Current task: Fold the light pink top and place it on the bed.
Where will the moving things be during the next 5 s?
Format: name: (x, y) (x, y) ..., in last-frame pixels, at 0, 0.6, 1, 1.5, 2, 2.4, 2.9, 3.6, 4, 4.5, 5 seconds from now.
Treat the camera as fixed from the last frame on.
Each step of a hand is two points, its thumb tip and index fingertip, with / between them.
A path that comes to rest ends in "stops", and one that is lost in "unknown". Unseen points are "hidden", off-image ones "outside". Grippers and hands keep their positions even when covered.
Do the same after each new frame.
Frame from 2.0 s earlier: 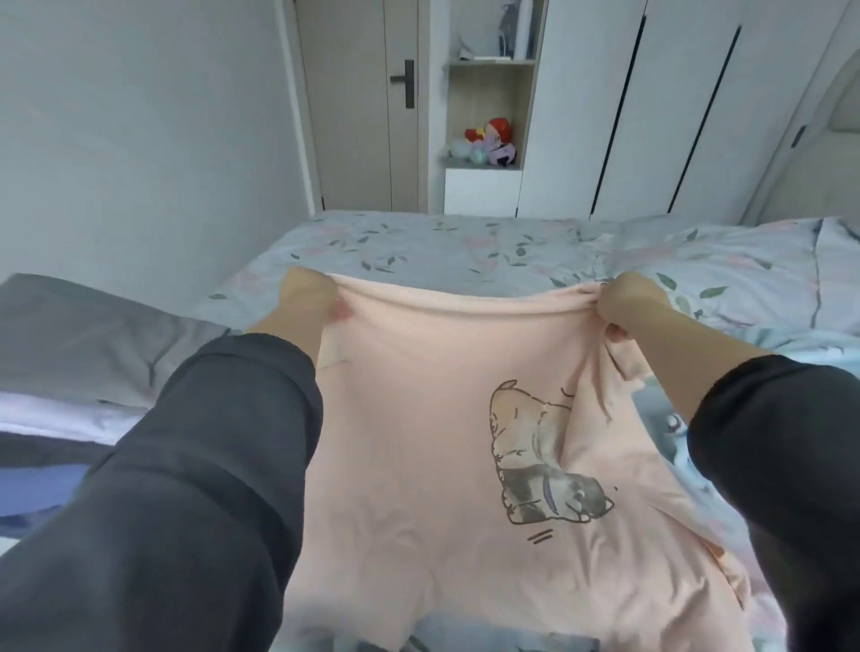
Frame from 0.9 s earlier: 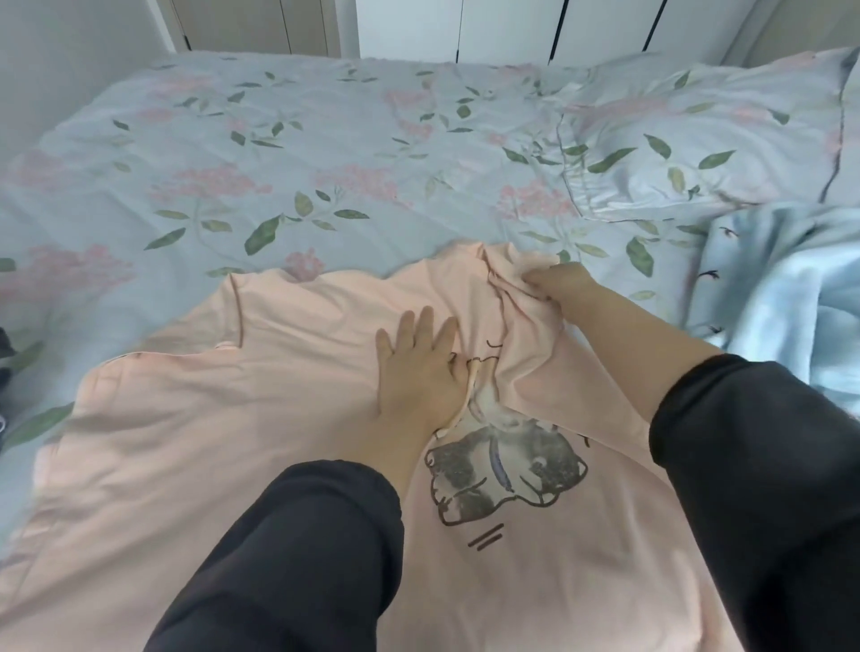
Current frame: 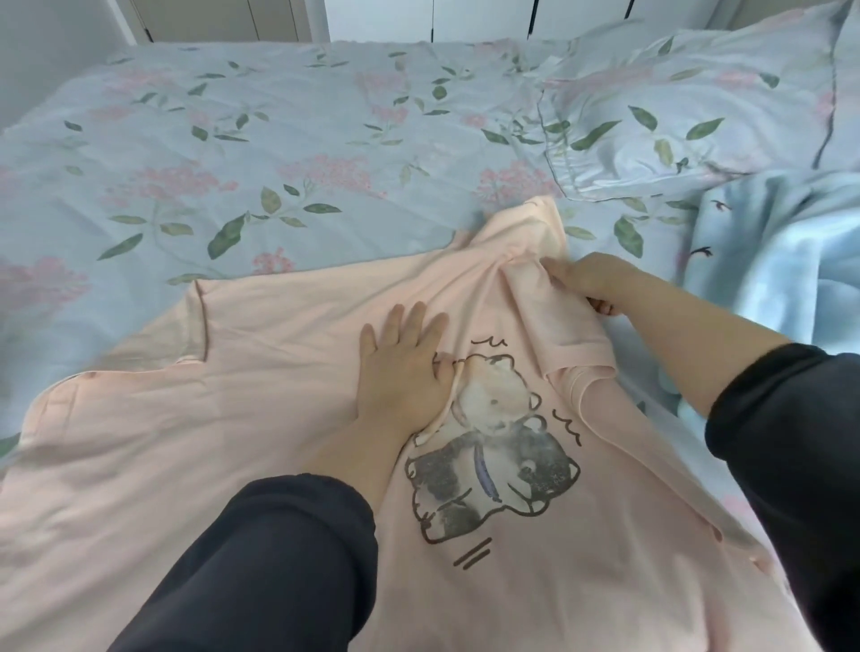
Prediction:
light pink T-shirt with cartoon print: (370, 457) (376, 447) (376, 462) (347, 486) (376, 494) (378, 492) (377, 495) (399, 505) (409, 517) (379, 546) (380, 499)
left hand: (443, 349)/(440, 312) (440, 350)/(438, 311) (475, 369)/(465, 333) (632, 538)/(623, 466) (610, 520)/(611, 458) (609, 524)/(610, 459) (594, 518)/(606, 456) (409, 559)/(416, 495) outside/(8, 611) outside (40, 597)/(56, 523)
right hand: (536, 261)/(574, 298) (623, 270)/(633, 247) (670, 400)/(683, 402) (795, 477)/(794, 535) (856, 508)/(836, 546) outside (680, 529)/(681, 461) (497, 508)/(510, 442) (278, 618)/(288, 528) (302, 611)/(304, 526) (299, 561)/(312, 479)

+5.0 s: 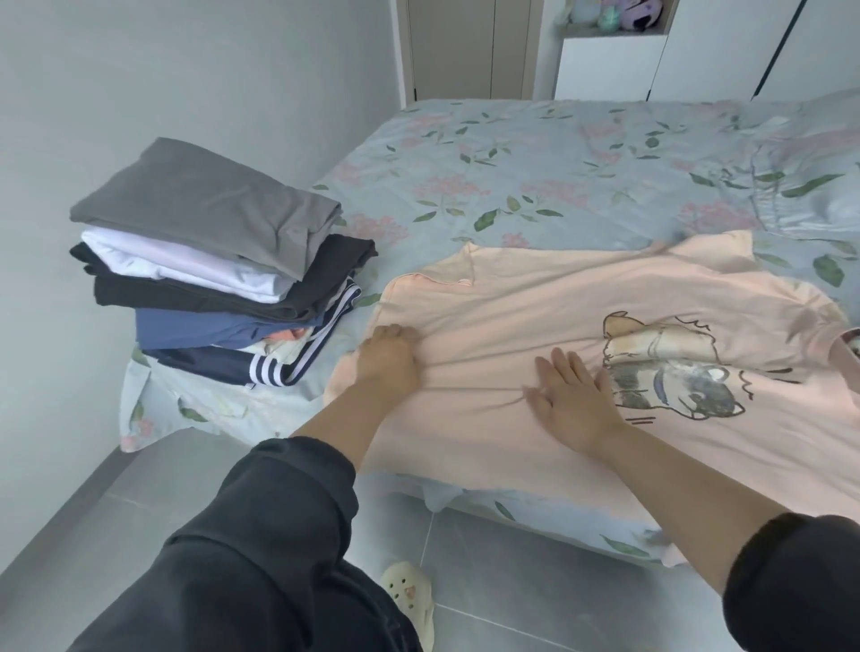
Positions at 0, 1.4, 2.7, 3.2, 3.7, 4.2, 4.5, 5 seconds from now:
light pink T-shirt with cartoon print: (585, 370) (555, 369) (588, 356) (584, 370) (584, 366) (583, 363) (584, 356) (571, 365)
left hand: (406, 357)/(411, 331) (578, 300)/(570, 277) (610, 275)/(603, 251) (626, 264)/(592, 242) (667, 313)/(669, 285) (613, 299)/(632, 291) (640, 284)/(656, 273) (669, 356)/(668, 334)
right hand: (530, 386)/(537, 354) (606, 305)/(618, 283) (742, 282)/(725, 280) (756, 318)/(755, 343) (712, 325)/(717, 306) (700, 334)/(688, 328) (715, 323)/(693, 311) (712, 382)/(705, 355)

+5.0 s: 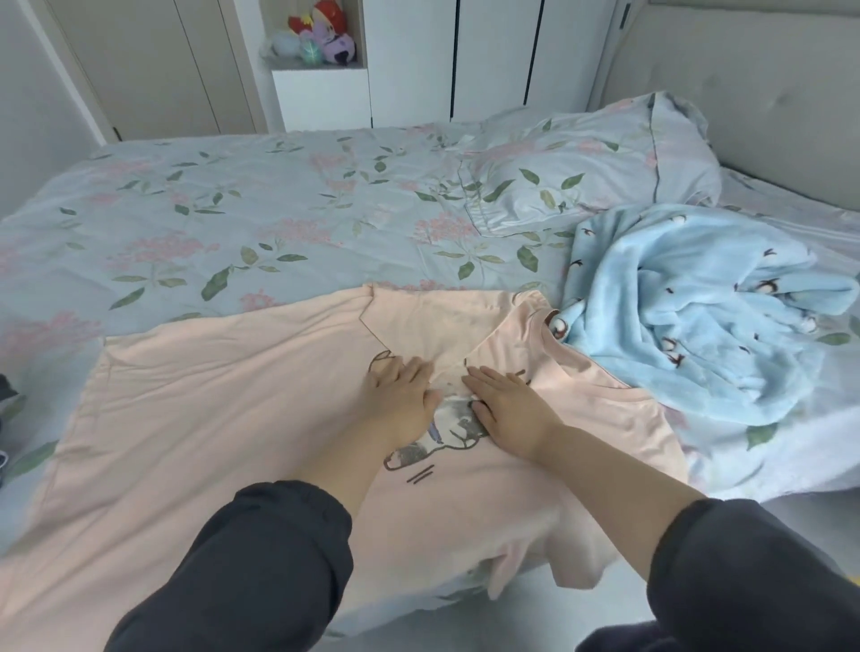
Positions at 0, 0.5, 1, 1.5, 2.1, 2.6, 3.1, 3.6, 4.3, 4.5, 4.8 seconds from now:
light pink T-shirt with cartoon print: (349, 430) (349, 463) (355, 478) (350, 496) (328, 500) (322, 486) (325, 487) (319, 472) (319, 457) (337, 459) (269, 487)
left hand: (433, 385)/(430, 359) (574, 489)/(560, 437) (505, 542)/(558, 475) (536, 636)/(581, 542) (521, 514)/(510, 539) (519, 509)/(523, 510) (497, 522)/(517, 516) (468, 469)/(473, 422) (462, 483)/(467, 440) (336, 467)/(336, 427) (266, 448)/(273, 429)
right hand: (473, 398)/(463, 370) (682, 464)/(675, 468) (624, 534)/(620, 530) (661, 482)/(682, 484) (674, 444)/(652, 436) (621, 469)/(569, 447) (614, 476)/(656, 491) (561, 428)/(554, 395) (623, 400)/(634, 404) (601, 355)/(603, 365) (356, 415)/(364, 376)

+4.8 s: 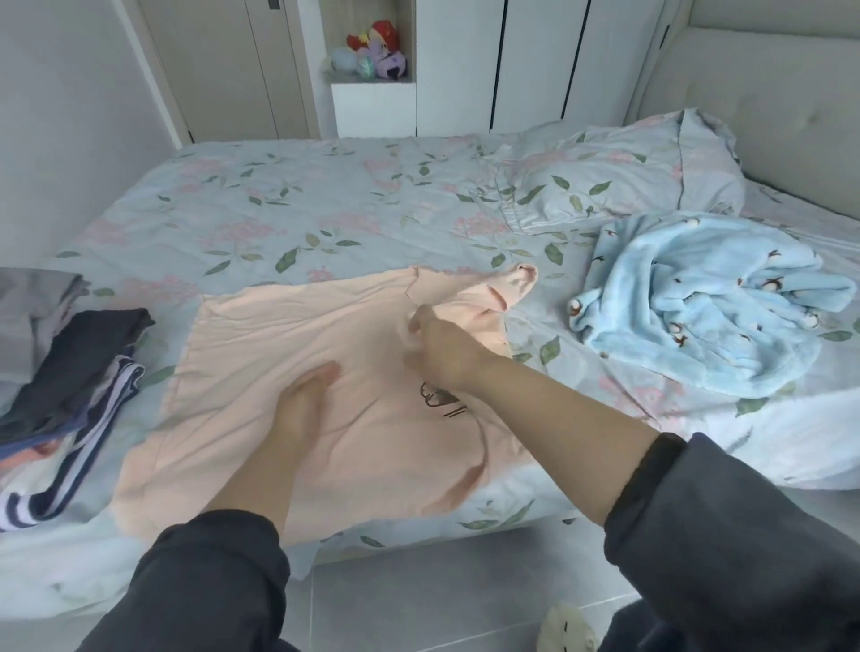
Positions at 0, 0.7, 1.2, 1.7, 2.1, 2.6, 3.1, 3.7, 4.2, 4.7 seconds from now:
light pink T-shirt with cartoon print: (343, 397) (326, 402) (331, 402) (331, 395) (335, 398) (337, 399) (341, 400) (354, 390) (330, 392) (337, 390)
left hand: (334, 378)/(338, 367) (399, 404)/(395, 380) (372, 405)/(376, 380) (387, 382)/(386, 361) (381, 381)/(381, 372) (368, 382)/(365, 393) (359, 332)/(364, 342) (365, 295)/(370, 290) (424, 355)/(424, 330) (450, 333)/(499, 320)
right hand: (409, 349)/(416, 324) (444, 477)/(437, 416) (444, 417)/(455, 434) (452, 315)/(468, 325) (384, 248)/(382, 249) (440, 362)/(446, 339) (453, 359)/(469, 333) (452, 346)/(474, 321) (456, 349)/(477, 322) (475, 389)/(503, 394)

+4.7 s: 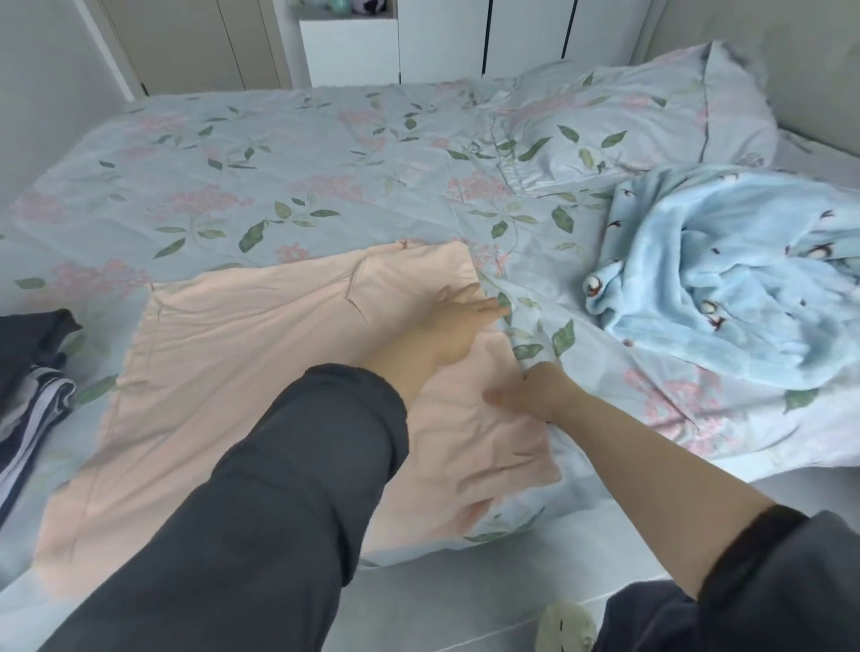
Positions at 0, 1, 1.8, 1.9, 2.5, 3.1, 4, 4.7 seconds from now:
light pink T-shirt with cartoon print: (316, 397) (387, 292) (414, 106) (424, 91) (415, 269) (414, 288) (416, 358) (422, 360)
left hand: (448, 323)/(504, 305) outside unknown
right hand: (479, 391)/(512, 393) (556, 25)/(591, 9) unknown

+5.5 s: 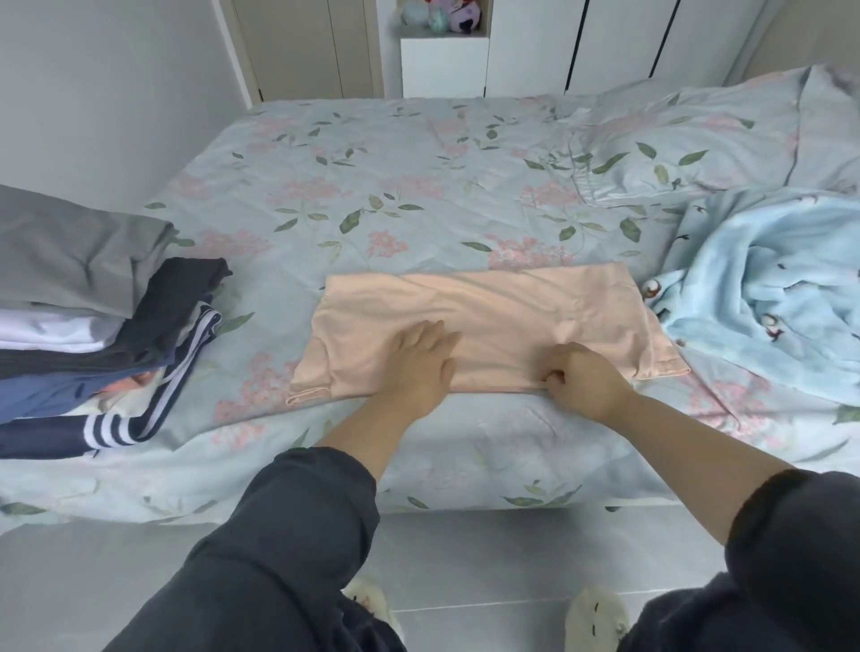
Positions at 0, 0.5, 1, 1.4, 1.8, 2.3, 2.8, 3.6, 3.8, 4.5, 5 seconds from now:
light pink T-shirt with cartoon print: (484, 332) (481, 334) (478, 344) (479, 343) (482, 344) (475, 280) (455, 334) (450, 345) stops
left hand: (449, 359)/(451, 332) (451, 322)/(443, 316) (413, 319)/(398, 291) (426, 321)/(427, 290) (424, 302)/(416, 271) (361, 239)/(360, 235) (349, 354)/(348, 348) (416, 347)/(412, 315) (416, 346)/(408, 314) (316, 295)/(300, 305) (398, 301)/(393, 272)
right hand: (559, 376)/(553, 386) (527, 356)/(524, 331) (484, 314)/(477, 293) (495, 310)/(500, 286) (538, 296)/(520, 266) (585, 216)/(578, 212) (601, 363)/(581, 341) (607, 279)/(601, 290) (609, 282)/(619, 286) (603, 287)/(609, 298) (529, 289)/(538, 260)

